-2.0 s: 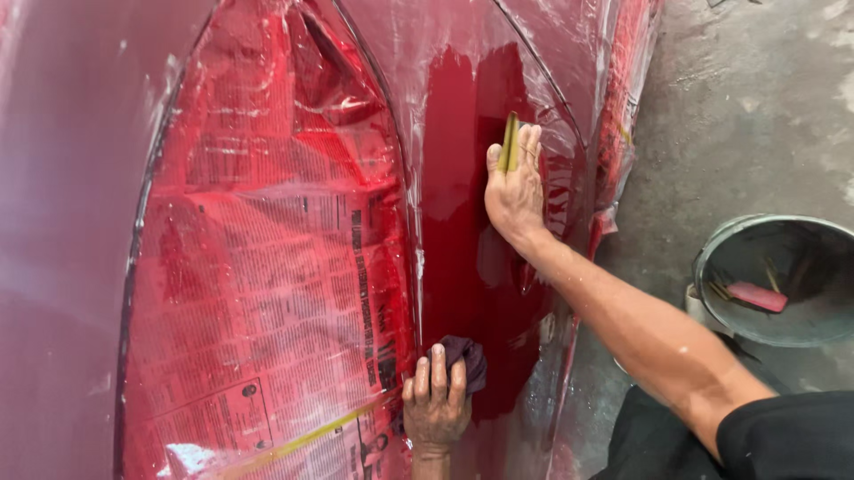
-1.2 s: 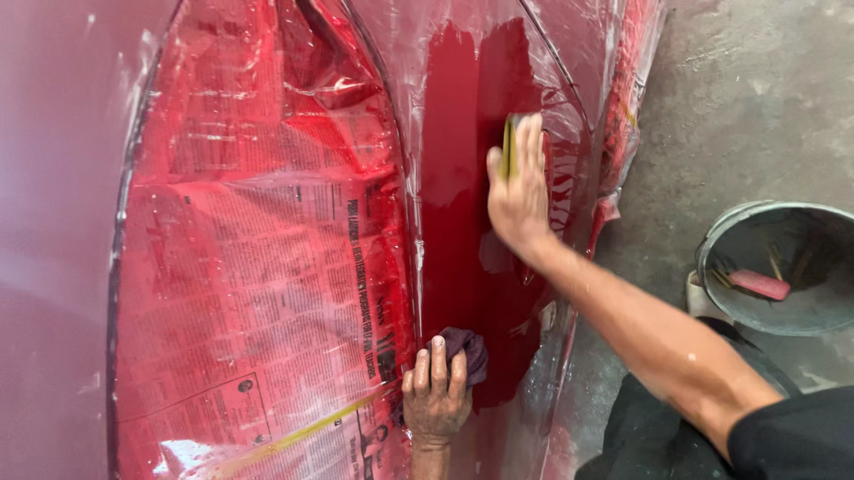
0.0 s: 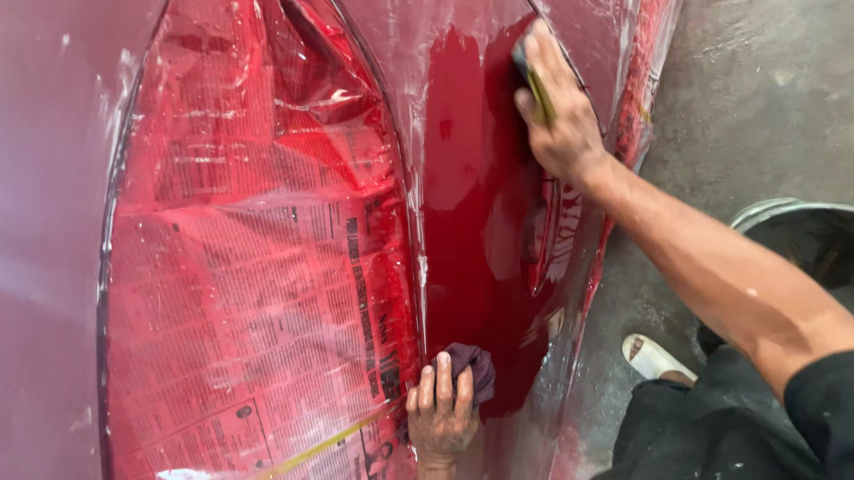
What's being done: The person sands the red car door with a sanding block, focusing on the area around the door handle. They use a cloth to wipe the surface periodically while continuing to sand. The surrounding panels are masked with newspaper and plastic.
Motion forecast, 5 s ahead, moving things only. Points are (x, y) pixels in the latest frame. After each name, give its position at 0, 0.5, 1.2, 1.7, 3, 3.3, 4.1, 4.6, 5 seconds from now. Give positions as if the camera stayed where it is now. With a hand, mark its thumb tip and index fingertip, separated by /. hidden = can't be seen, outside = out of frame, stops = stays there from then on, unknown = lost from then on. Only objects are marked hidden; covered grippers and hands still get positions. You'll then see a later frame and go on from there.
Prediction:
folded gray and yellow sandpaper: (532, 77) (544, 115) (474, 86) (477, 23) (437, 8) (446, 15) (476, 47) (493, 21) (469, 46)
right hand: (528, 102)/(539, 48) (523, 102)/(531, 43) (470, 79)/(476, 12) (482, 40)/outside (451, 40)/outside (461, 40)/outside (472, 53)/outside (489, 65)/(486, 13) (463, 60)/outside

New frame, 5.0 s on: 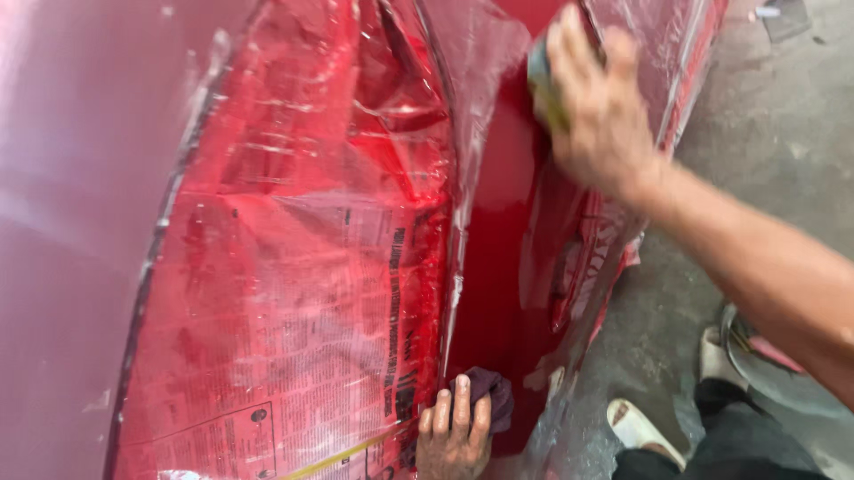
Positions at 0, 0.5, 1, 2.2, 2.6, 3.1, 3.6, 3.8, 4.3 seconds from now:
folded gray and yellow sandpaper: (544, 83) (501, 108) (499, 117) (520, 52) (535, 54) (507, 38) (510, 57) (520, 44) (484, 157)
left hand: (481, 406)/(481, 392) (485, 404)/(482, 388) (490, 400)/(486, 383) (483, 389)/(478, 391) (488, 397)/(478, 401) (485, 386)/(480, 389) (484, 392)/(477, 393) (485, 392)/(476, 394) (484, 403)/(482, 391)
right hand: (535, 95)/(543, 39) (511, 119)/(524, 61) (511, 122)/(517, 68) (514, 61)/(505, 9) (530, 62)/(512, 4) (519, 52)/(508, 2) (510, 70)/(503, 18) (532, 72)/(536, 17) (488, 152)/(499, 85)

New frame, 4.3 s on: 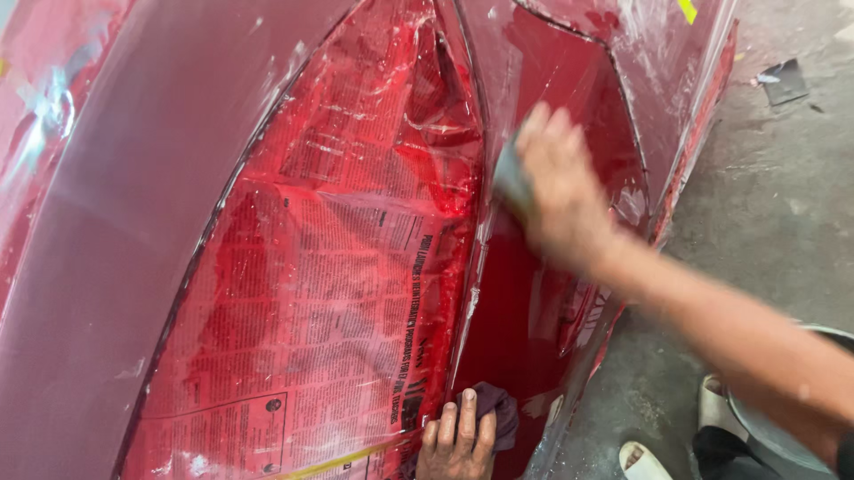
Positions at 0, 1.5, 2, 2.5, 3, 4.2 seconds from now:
folded gray and yellow sandpaper: (512, 180) (495, 246) (511, 214) (563, 132) (574, 330) (579, 330)
purple cloth: (494, 411) (496, 406) (498, 406) (494, 409) (510, 261) (527, 229)
left hand: (488, 424)/(487, 412) (488, 423)/(487, 405) (489, 423)/(488, 407) (488, 420)/(488, 401) (491, 280)/(488, 290) (508, 240)/(506, 241)
right hand: (516, 176)/(533, 116) (520, 258)/(515, 213) (533, 228)/(527, 175) (557, 142)/(560, 120) (568, 343)/(590, 305) (581, 318)/(607, 279)

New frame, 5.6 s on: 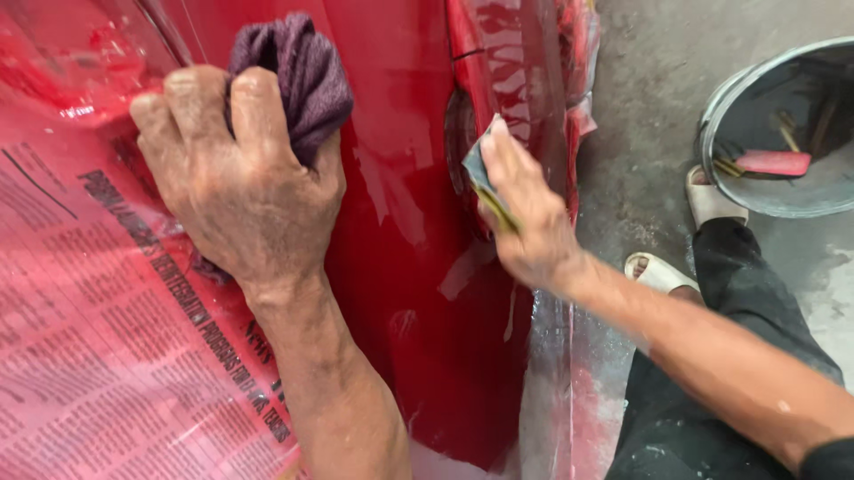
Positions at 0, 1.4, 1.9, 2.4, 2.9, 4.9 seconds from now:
folded gray and yellow sandpaper: (484, 180) (468, 126) (474, 159) (450, 131) (473, 180) (548, 173)
purple cloth: (294, 80) (263, 92) (268, 89) (272, 87) (284, 85) hidden
left hand: (288, 135)/(262, 125) (267, 137)/(243, 132) (278, 137)/(246, 131) (285, 126)/(246, 121) (294, 151)/(254, 127) unknown
right hand: (470, 173)/(472, 99) (470, 157)/(488, 89) (471, 167)/(488, 92) (488, 162)/(472, 83) (493, 190)/(478, 109) (489, 187)/(501, 178)

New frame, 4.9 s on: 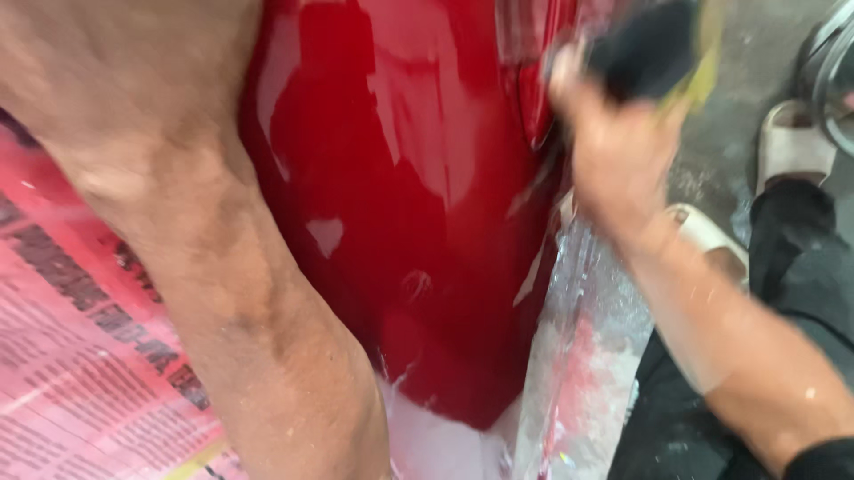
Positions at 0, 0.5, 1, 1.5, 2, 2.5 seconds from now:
folded gray and yellow sandpaper: (651, 51) (708, 17) (517, 121) (521, 162) (515, 30) outside
right hand: (553, 69)/(570, 60) (635, 56)/(660, 19) (538, 170)/(555, 92) (523, 133)/(559, 43) (561, 57)/outside (565, 37)/outside

